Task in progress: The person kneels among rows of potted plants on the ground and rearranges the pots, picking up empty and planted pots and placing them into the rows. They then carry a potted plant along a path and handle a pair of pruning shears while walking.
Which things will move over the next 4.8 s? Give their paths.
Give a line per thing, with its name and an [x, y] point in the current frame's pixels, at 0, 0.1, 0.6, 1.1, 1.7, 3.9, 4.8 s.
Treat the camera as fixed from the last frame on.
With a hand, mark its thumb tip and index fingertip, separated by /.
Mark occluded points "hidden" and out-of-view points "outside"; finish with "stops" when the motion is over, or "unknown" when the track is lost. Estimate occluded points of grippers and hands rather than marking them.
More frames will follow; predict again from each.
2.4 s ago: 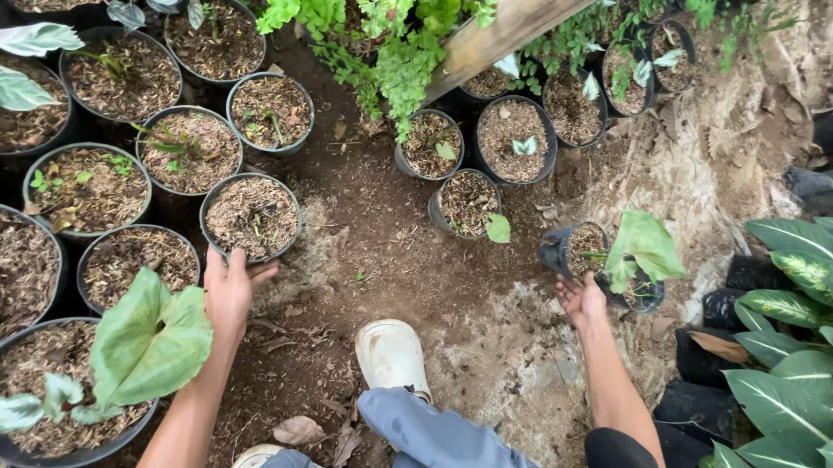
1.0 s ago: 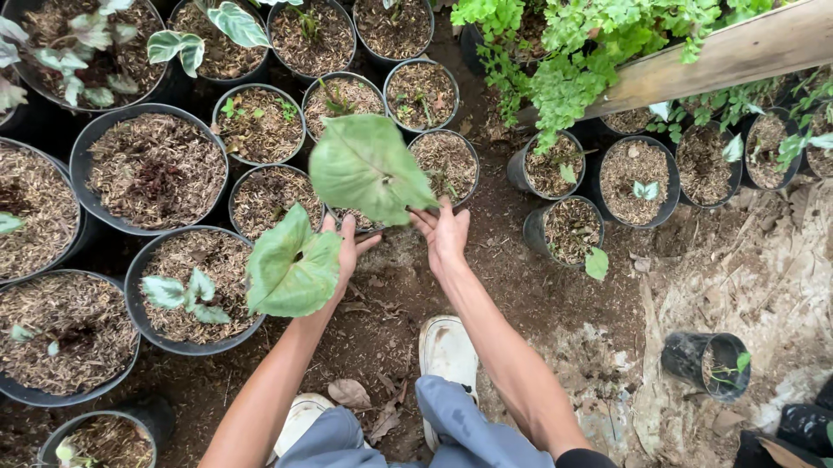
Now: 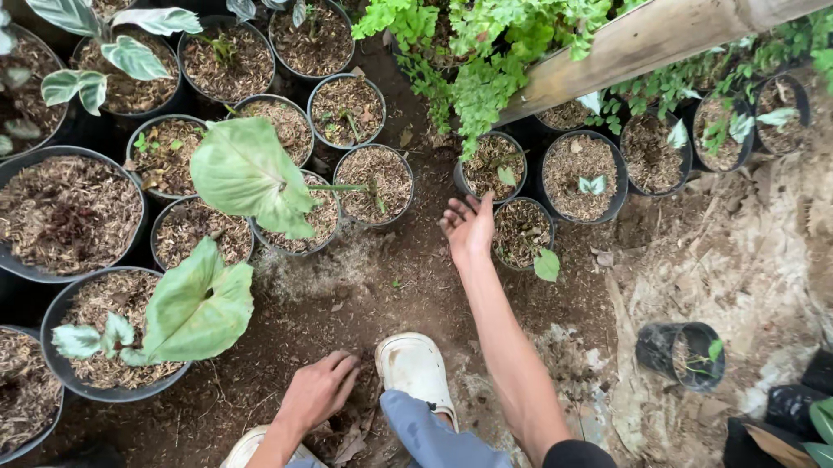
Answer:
small pot with a tiny pale leaf: [492, 166] [490, 166] [418, 111] [420, 113] [416, 92] stops
left hand: [352, 374]/[352, 359] [340, 373]/[341, 358] [319, 391]/[320, 372] [315, 390]/[315, 371] [319, 387]/[320, 368] [319, 369]/[318, 345] [322, 365]/[324, 341]
right hand: [489, 196]/[466, 199] [477, 196]/[462, 198] [433, 141]/[424, 150] [439, 138]/[443, 142] [458, 23]/[472, 12] unknown

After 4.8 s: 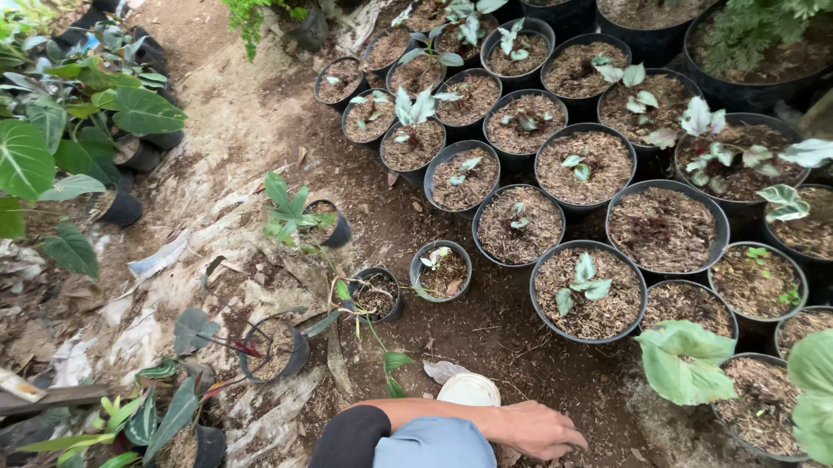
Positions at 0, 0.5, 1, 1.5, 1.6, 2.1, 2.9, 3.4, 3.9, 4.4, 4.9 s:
gray pot with a white-leaved seedling: [440, 272] [440, 272] [440, 272] [440, 272] [440, 272] [440, 272] [469, 320] [617, 410] [635, 389] stops
black pot with a long lobed-leaf vine: [375, 295] [375, 295] [375, 295] [375, 295] [375, 295] [375, 295] [375, 295] [375, 295] [375, 295] [398, 305] [545, 429]
left hand: [561, 453]/[584, 448] [575, 449]/[599, 447] [579, 455]/[604, 453] [579, 456]/[602, 452] [581, 457]/[603, 451] [492, 346]/[500, 349] [441, 333]/[443, 318] [584, 381]/[601, 357] [420, 334]/[425, 334] [391, 324]/[376, 305] [513, 409]/[545, 391]

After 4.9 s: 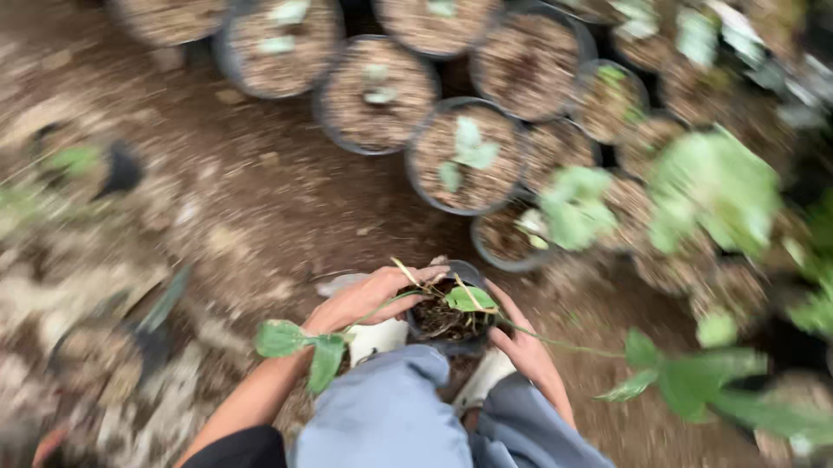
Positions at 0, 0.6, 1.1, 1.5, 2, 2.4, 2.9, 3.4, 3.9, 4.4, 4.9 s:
black pot with a long lobed-leaf vine: [450, 308] [568, 294] [565, 282] [575, 283] stops
dusty black pot with a small green sprout: outside outside outside outside outside outside [626, 382] [634, 329] stops
small black pot with speckled green leaves: [85, 162] [85, 162] [85, 162] [85, 162] [85, 162] [85, 162] [85, 162] [85, 162] [85, 162] [80, 164] [206, 165]
left hand: [415, 299]/[438, 269] [452, 307]/[461, 284] [449, 293]/[463, 273] [436, 304]/[445, 288] [441, 305]/[448, 291] [447, 311]/[455, 297] [464, 317]/[469, 304] [435, 299]/[440, 288] [196, 254]/[209, 254] [90, 172]/[121, 180] [198, 202]/[180, 188]
right hand: [489, 332]/[492, 287] [564, 320]/[574, 307] [542, 301]/[557, 288] outside outside outside [630, 419]/[634, 409] [631, 362]/[623, 359] [521, 346]/[511, 332] [525, 336]/[522, 316] [507, 341]/[501, 319]

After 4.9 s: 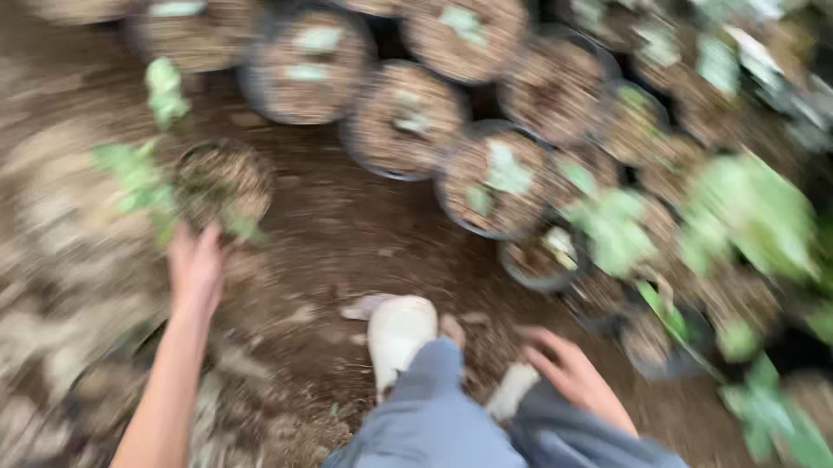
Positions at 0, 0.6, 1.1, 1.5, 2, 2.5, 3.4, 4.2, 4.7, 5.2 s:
small black pot with speckled green leaves: [221, 186] [591, 381] [609, 433] [717, 413] [720, 385] [722, 386] stops
pot with dark arrow-shaped leaves and red stems: [115, 390] hidden hidden hidden hidden [123, 384] [304, 245] hidden hidden [330, 257]
left hand: [213, 224]/[191, 209] [533, 349]/[543, 341] [576, 368]/[583, 352] [422, 290]/[419, 299] [213, 365]/[215, 369] [138, 384]/[166, 365] [276, 272]/[280, 263] [361, 303]/[363, 296] [423, 315]/[430, 296] [437, 314]/[443, 304]
right hand: [531, 356]/[521, 334] [589, 392]/[593, 355] [611, 458]/[617, 447] [668, 429]/[666, 426] [689, 398]/[684, 389] [576, 339]/[572, 333] [532, 362]/[538, 358] outside outside [516, 362]/[516, 347]

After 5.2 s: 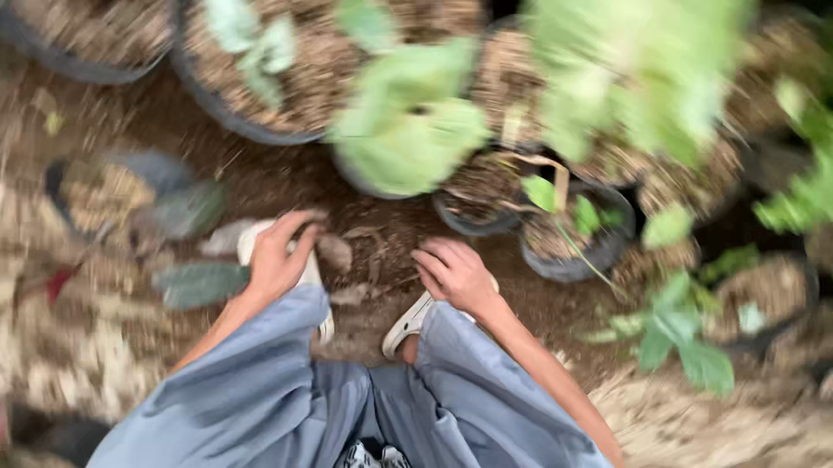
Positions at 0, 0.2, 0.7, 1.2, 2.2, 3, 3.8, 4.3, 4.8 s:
pale dry leaf: [225, 238] [225, 238] [225, 238] [225, 238] [225, 238] [304, 283] hidden hidden hidden
left hand: [313, 228]/[320, 214] [300, 237]/[306, 224] [277, 323]/[278, 305] [386, 368]/[386, 345] [505, 381]/[481, 360] [365, 387]/[339, 371] [405, 272]/[347, 221] [393, 236]/[389, 226] [174, 330]/[183, 333]
right hand: [421, 264]/[416, 249] [350, 256]/[327, 228] [378, 300]/[344, 287] [335, 238]/[308, 238] [349, 222]/[334, 224] [323, 312]/[291, 309] [378, 257]/[333, 243] [368, 216]/[350, 204] [348, 205]/[336, 197]

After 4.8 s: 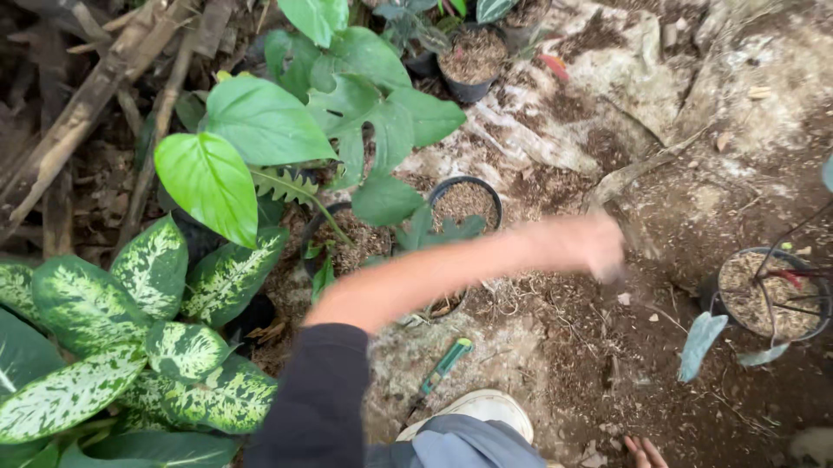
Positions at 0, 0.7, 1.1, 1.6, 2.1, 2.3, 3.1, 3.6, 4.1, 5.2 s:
pot with dark arrow-shaped leaves and red stems: [771, 295] [771, 295] [771, 295] [771, 295] [764, 357] [735, 459] outside outside outside outside
green-handled pruning shears: [444, 367] [444, 367] [444, 367] [447, 365] [533, 341] [646, 365] outside outside hidden hidden
left hand: [596, 253]/[591, 258] [265, 145]/[260, 120] [446, 375]/[446, 354] [450, 375]/[448, 347] [556, 353]/[541, 333] [685, 386]/[659, 367] outside outside outside unknown
right hand: [640, 425]/[644, 413] [646, 439]/[646, 426] [640, 447]/[636, 437] outside [825, 364]/[804, 359] outside outside outside outside outside

